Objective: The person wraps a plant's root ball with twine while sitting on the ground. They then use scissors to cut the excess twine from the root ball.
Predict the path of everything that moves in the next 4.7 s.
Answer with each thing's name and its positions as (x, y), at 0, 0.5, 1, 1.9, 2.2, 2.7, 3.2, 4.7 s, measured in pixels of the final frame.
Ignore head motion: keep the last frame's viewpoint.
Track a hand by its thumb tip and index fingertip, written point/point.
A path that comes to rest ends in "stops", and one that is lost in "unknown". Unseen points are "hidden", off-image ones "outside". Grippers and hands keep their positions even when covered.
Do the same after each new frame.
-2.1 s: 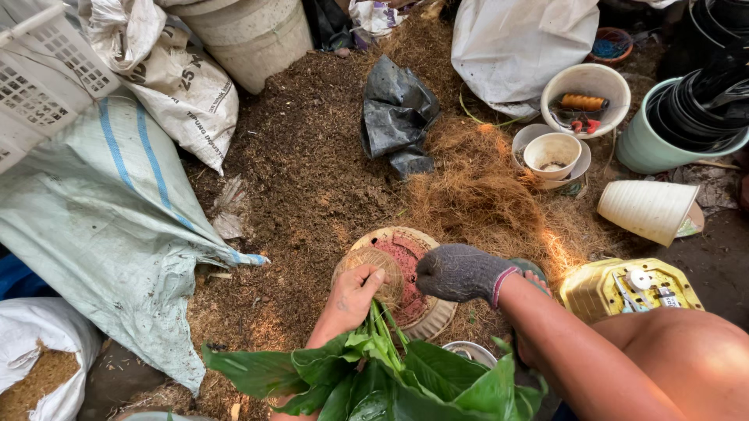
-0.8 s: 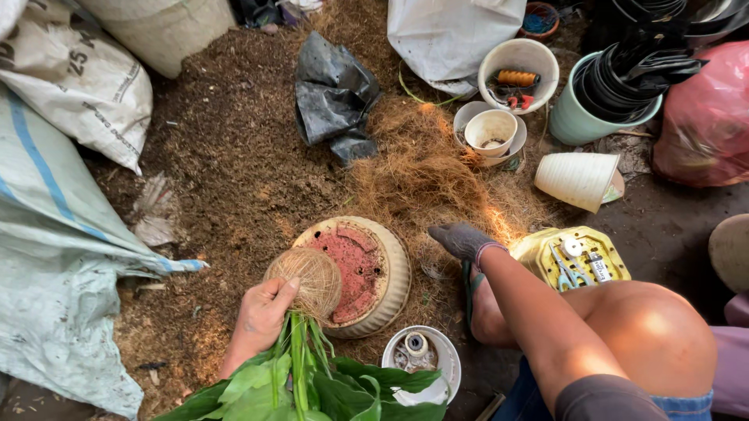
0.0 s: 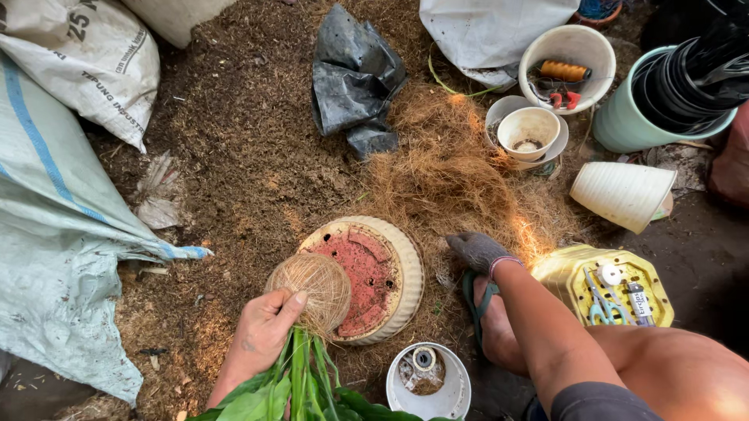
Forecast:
leafy plant with fiber-wrapped root ball: (302, 349) (322, 354) (316, 378) (341, 374) (321, 365) (316, 374) (322, 368) (328, 375)
left hand: (300, 297)/(285, 328) (303, 294)/(316, 308) (298, 303)/(317, 314) (343, 330)/(346, 328) (309, 296)/(326, 308) (295, 308)/(318, 321) (292, 293)/(313, 284) (295, 277)/(301, 285)
right hand: (446, 237)/(456, 238) (446, 225)/(458, 227) (306, 334)/(304, 314) (303, 318)/(306, 311) (320, 265)/(313, 249) (313, 316)/(295, 262) (311, 303)/(307, 252) (330, 323)/(315, 304)

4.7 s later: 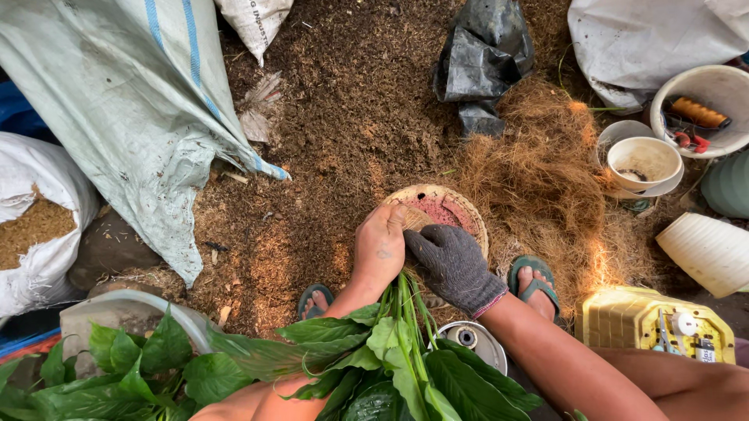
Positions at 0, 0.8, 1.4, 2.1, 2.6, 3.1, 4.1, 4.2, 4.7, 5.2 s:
left hand: (400, 207)/(397, 219) (399, 264)/(399, 255) (412, 267)/(400, 266) (399, 243)/(401, 247) (396, 246)/(389, 251) (392, 245)/(386, 251) (385, 242)/(380, 243) (382, 241)/(376, 246) (383, 239)/(382, 243) (340, 210)/(339, 220)
right hand: (414, 262)/(408, 239) (424, 247)/(419, 251) (420, 249)/(412, 249) (414, 251)/(410, 254) (415, 252)/(409, 232) (427, 246)/(413, 205) (417, 229)/(415, 196) (414, 231)/(411, 200) (393, 257)/(395, 251) (396, 252)/(398, 247)

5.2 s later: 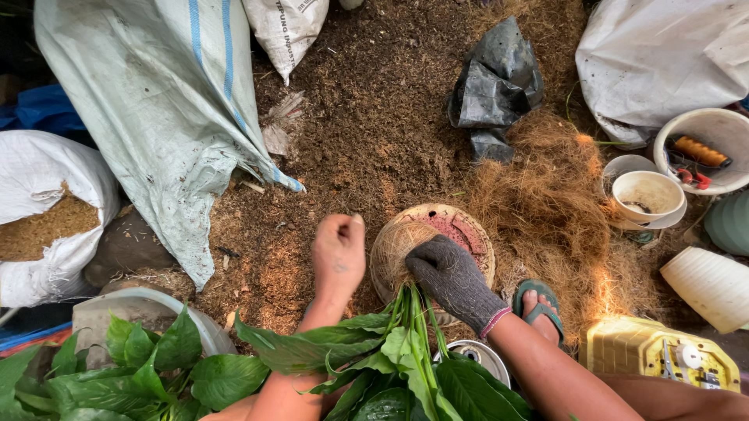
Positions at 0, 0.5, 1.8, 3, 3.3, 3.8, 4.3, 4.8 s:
left hand: (358, 221)/(356, 231) (408, 248)/(407, 250) (415, 248)/(413, 243) (412, 253)/(414, 252) (411, 250)/(415, 251) (411, 252)/(415, 252) (418, 254)/(422, 251) (415, 244)/(415, 248)
right hand: (409, 264)/(411, 260) (410, 265)/(412, 258) (442, 257)/(441, 222) (425, 262)/(419, 221) (429, 257)/(426, 222) (442, 258)/(453, 200) (419, 260)/(432, 227) (423, 266)/(429, 246)

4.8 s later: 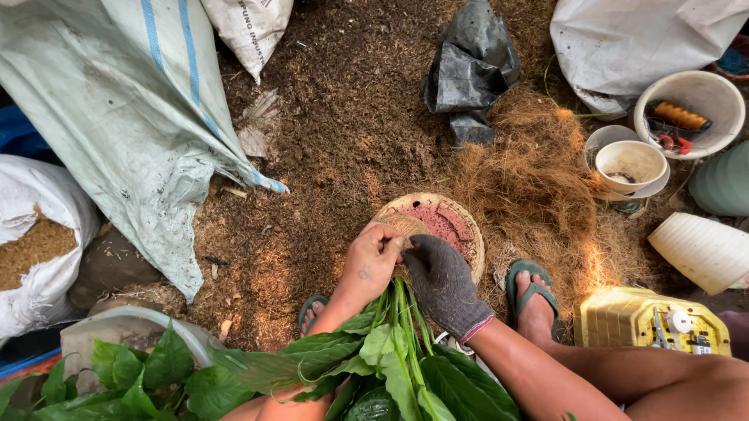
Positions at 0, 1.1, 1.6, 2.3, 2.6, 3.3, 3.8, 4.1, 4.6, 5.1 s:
left hand: (400, 238)/(401, 242) (404, 262)/(403, 254) (396, 260)/(400, 256) (401, 266)/(396, 263) (396, 268)/(388, 267) (391, 268)/(381, 269) (383, 268)/(373, 270) (380, 265)/(369, 268) (386, 256)/(386, 254) (389, 253)/(386, 256)
right hand: (410, 259)/(414, 239) (421, 270)/(415, 270) (412, 262)/(409, 264) (409, 260)/(405, 261) (413, 266)/(408, 262) (425, 263)/(421, 258) (431, 267)/(425, 262) (434, 268)/(427, 262) (429, 254)/(428, 258) (424, 255)/(424, 259)

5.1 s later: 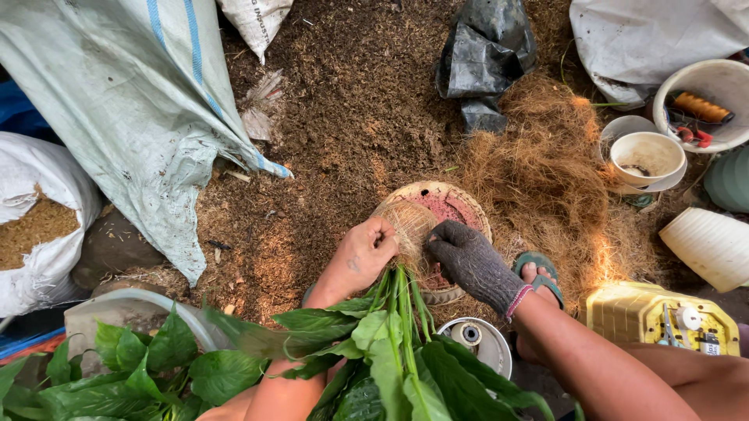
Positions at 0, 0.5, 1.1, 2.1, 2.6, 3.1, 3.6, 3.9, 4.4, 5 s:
left hand: (394, 240)/(391, 244) (402, 241)/(402, 221) (414, 256)/(411, 251) (403, 232)/(410, 232) (406, 234)/(414, 233) (405, 238)/(409, 233) (410, 241)/(410, 236) (410, 240)/(410, 234) (407, 238)/(407, 219) (409, 246)/(400, 207)
right hand: (430, 244)/(430, 248) (444, 258)/(426, 237) (433, 262)/(412, 236) (423, 240)/(427, 192) (417, 237)/(434, 183) (425, 234)/(435, 189) (438, 224)/(442, 191) (419, 245)/(419, 202) (418, 246)/(424, 217) (422, 247)/(428, 229)

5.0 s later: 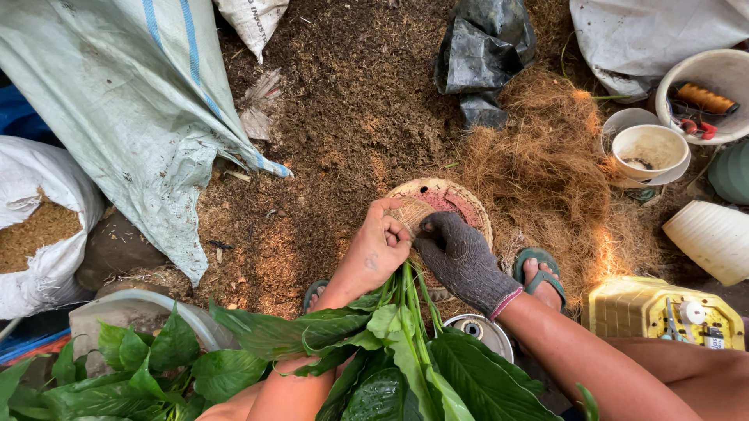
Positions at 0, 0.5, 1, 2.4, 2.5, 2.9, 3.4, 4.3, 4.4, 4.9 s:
leafy plant with fiber-wrapped root ball: (406, 292) (408, 294) (410, 294) (407, 293) (407, 293) (407, 293) (406, 292) (424, 233) (415, 195) (396, 111)
left hand: (407, 243)/(398, 204) (407, 241)/(400, 216) (409, 248)/(407, 239) (410, 250)/(405, 245) (408, 251)/(404, 248) (404, 248)/(400, 246) (394, 252)/(387, 255) (393, 211)/(369, 202) (391, 203)/(365, 195) (360, 180)/(356, 167)
right hand: (421, 244)/(427, 226) (416, 248)/(415, 239) (417, 245)/(418, 249) (414, 246)/(416, 247) (414, 247)/(416, 247) (426, 250)/(423, 239) (442, 247)/(439, 237) (432, 207)/(425, 198) (439, 193)/(420, 192) (454, 151)/(433, 150)

